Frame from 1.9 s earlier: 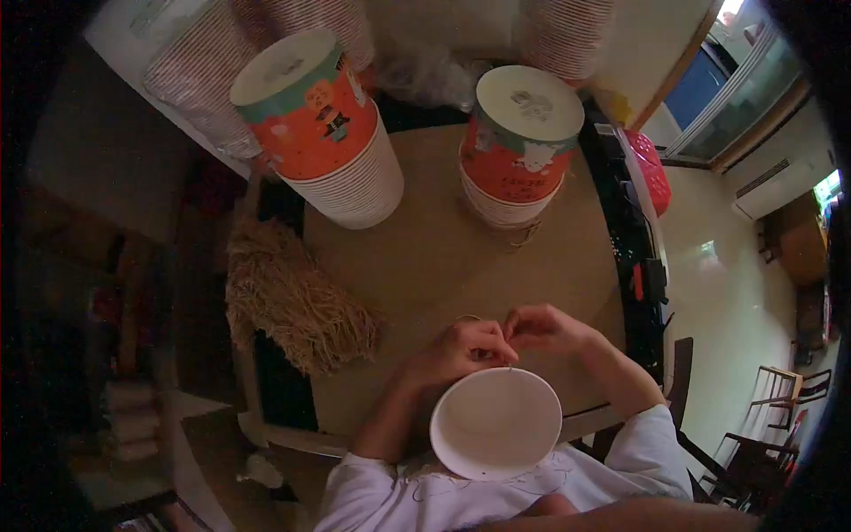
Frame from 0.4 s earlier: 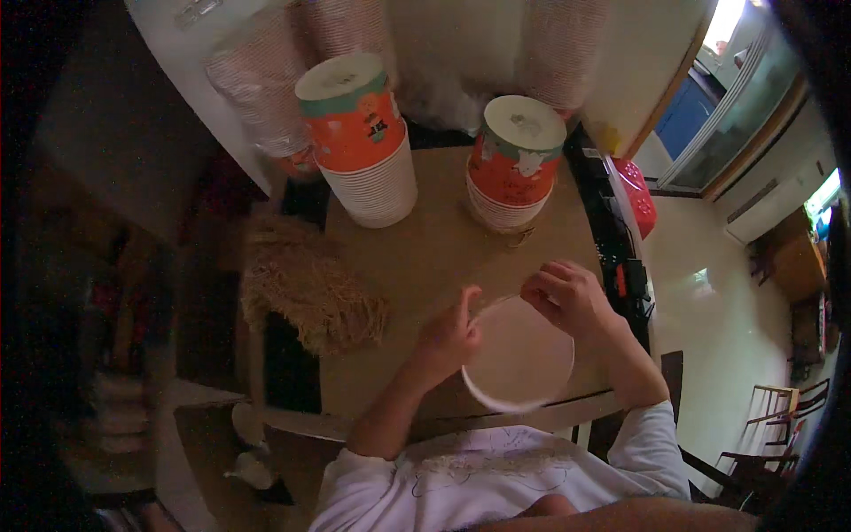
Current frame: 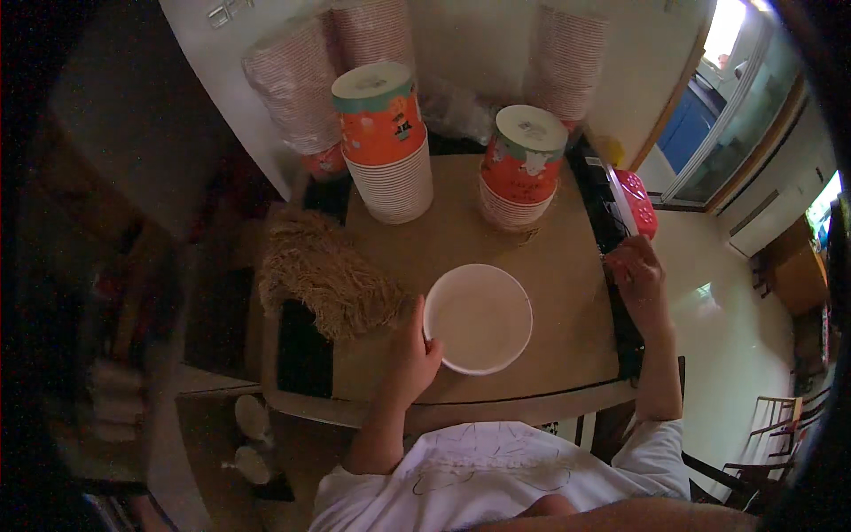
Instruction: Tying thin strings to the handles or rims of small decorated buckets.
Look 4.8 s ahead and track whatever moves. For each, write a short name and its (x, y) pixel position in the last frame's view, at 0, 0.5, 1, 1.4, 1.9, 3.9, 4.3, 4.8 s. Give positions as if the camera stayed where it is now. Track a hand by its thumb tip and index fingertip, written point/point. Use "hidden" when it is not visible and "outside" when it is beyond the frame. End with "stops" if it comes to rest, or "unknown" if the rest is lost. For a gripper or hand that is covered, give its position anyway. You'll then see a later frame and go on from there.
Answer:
orange and green paper bucket: (477, 319) (512, 337) (510, 342) (506, 344) (512, 361) (530, 364) (542, 374) (544, 366)
thin twine string: hidden hidden hidden hidden (483, 327) hidden hidden (512, 318)
left hand: (436, 334)/(417, 295) (442, 339)/(431, 322) (484, 300)/(483, 295) (465, 314)/(464, 311) (473, 326)/(474, 319) (481, 312)/(487, 312) (498, 311)/(502, 317) (515, 313)/(511, 319)
right hand: (614, 265)/(616, 260) (640, 250)/(634, 247) (765, 324)/(773, 303) (740, 349)/(739, 323) (493, 326)/(492, 332) (463, 343)/(454, 331) (503, 320)/(510, 317) (511, 302)/(511, 305)

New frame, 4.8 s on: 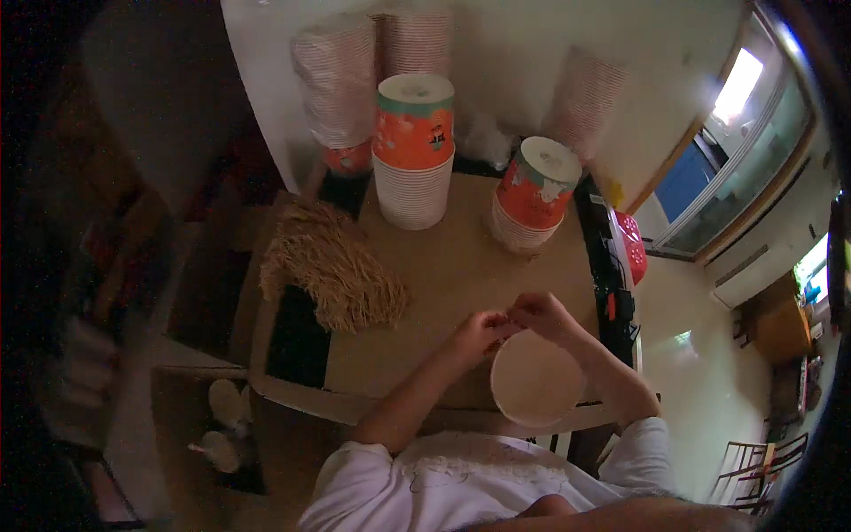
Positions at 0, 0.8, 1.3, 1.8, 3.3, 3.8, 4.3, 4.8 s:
left hand: (516, 325)/(511, 331) (507, 321)/(506, 324) (506, 320)/(504, 323) (506, 321)/(503, 324) (500, 329)/(498, 329) (494, 324)/(501, 322) (507, 325)/(507, 330) (505, 325)/(506, 328)
right hand: (514, 314)/(513, 317) (522, 313)/(523, 307) (529, 293)/(526, 292) (524, 308)/(521, 297) (517, 317)/(518, 321) (515, 319)/(514, 323) (513, 319)/(512, 321) (517, 325)/(515, 320)

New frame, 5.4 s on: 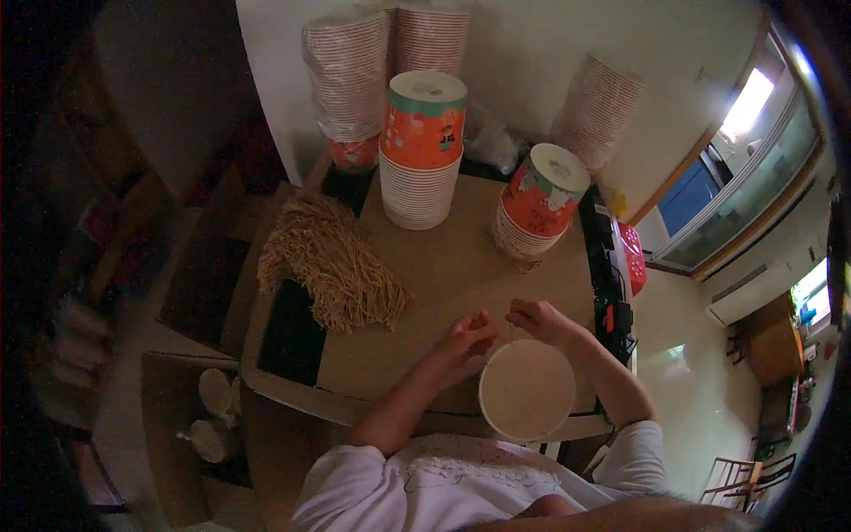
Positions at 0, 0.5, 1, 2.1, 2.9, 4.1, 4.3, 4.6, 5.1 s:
left hand: (494, 330)/(493, 329) (501, 337)/(497, 334) (505, 344)/(509, 337) (498, 323)/(506, 331) (499, 327)/(504, 335) (503, 340)/(504, 337) (504, 342)/(502, 339) (502, 336)/(502, 336) (499, 331)/(500, 333)
right hand: (511, 320)/(515, 320) (513, 325)/(513, 326) (510, 325)/(508, 325) (516, 328)/(517, 327) (510, 340)/(514, 336) (512, 341)/(515, 340) (511, 341)/(514, 338) stops

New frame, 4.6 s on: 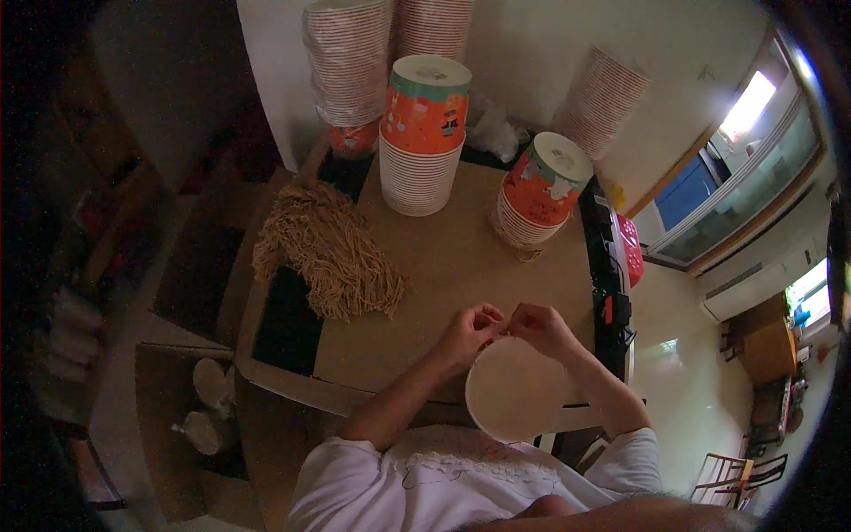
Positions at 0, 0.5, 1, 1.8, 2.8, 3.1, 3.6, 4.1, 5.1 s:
orange and green paper bucket: (515, 388) (515, 388) (515, 391) (515, 391) (514, 391) (516, 390) (515, 388) (513, 388) (493, 388)
thin twine string: (504, 335) (503, 335) (506, 339) (500, 358) (498, 339) (500, 339) (494, 362) (495, 357) (507, 325)

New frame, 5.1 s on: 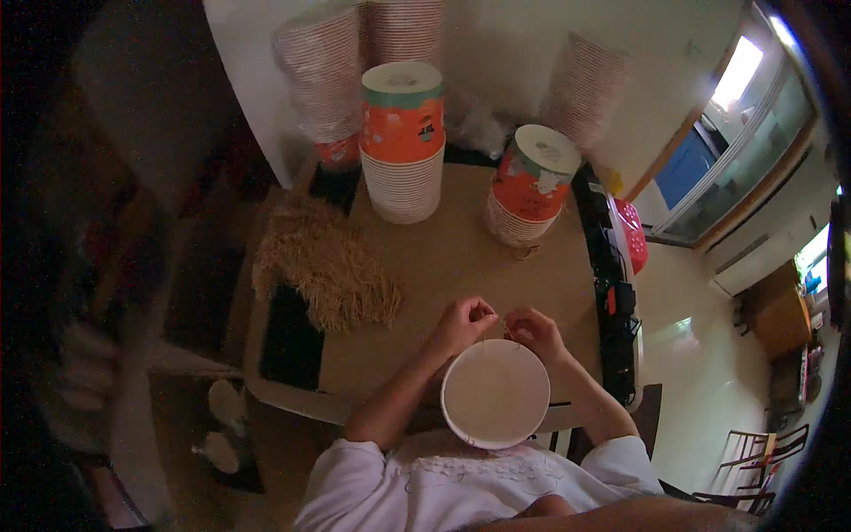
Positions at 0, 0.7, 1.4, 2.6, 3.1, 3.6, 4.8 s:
orange and green paper bucket: (495, 392) (484, 393) (480, 399) (484, 398) (482, 400) (476, 403) (471, 398)
thin twine string: (504, 327) (496, 339) (501, 340) (497, 336) (499, 349) (504, 357) (493, 352)
left hand: (494, 317)/(489, 317) (489, 326)/(486, 318) (486, 327)/(487, 325) (482, 315)/(481, 317) (486, 311)/(485, 307) (503, 350)/(505, 349) (485, 337)/(482, 337)
right hand: (507, 336)/(510, 326) (508, 346)/(505, 340) (506, 330)/(500, 334) (512, 348)/(506, 355) (513, 355)/(507, 361) (511, 361)/(505, 365) (511, 353)/(514, 345)

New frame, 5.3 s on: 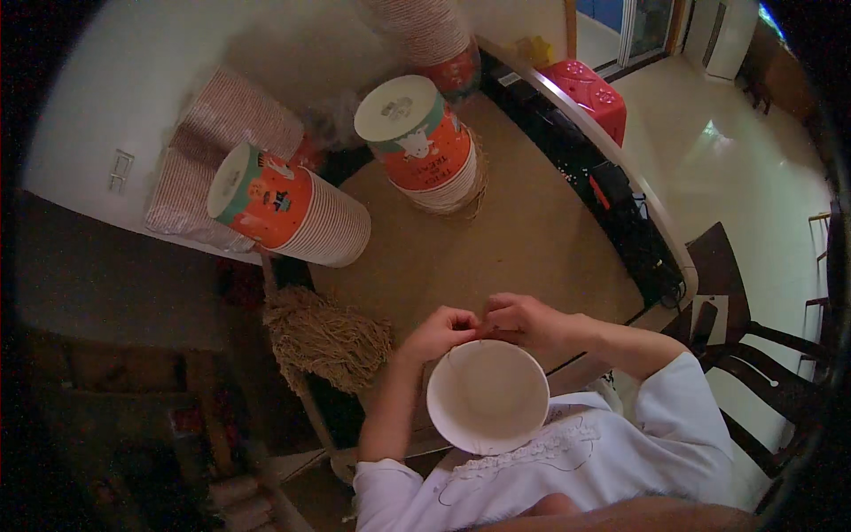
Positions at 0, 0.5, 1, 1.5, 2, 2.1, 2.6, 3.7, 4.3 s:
orange and green paper bucket: (488, 396) (493, 397) (494, 394) (501, 362) (479, 382) (471, 366) (404, 126) (398, 124) (407, 136)
thin twine string: (480, 334) (484, 333) (465, 327) (469, 339) (475, 355) (468, 356) hidden hidden hidden
left hand: (481, 335)/(480, 338) (479, 330)/(479, 332) (451, 325)/(451, 328) (450, 335)/(451, 328) (468, 379)/(470, 369) (466, 381)/(467, 371) (454, 317)/(442, 303) (463, 281)/(462, 277) (464, 280)/(462, 277)
right hand: (493, 341)/(488, 338) (496, 342)/(490, 341) (506, 333)/(502, 327) (499, 313)/(494, 312) (508, 323)/(477, 294) (518, 317)/(471, 277) (502, 90)/(444, 56) (451, 87)/(410, 81) (452, 114)/(422, 103)

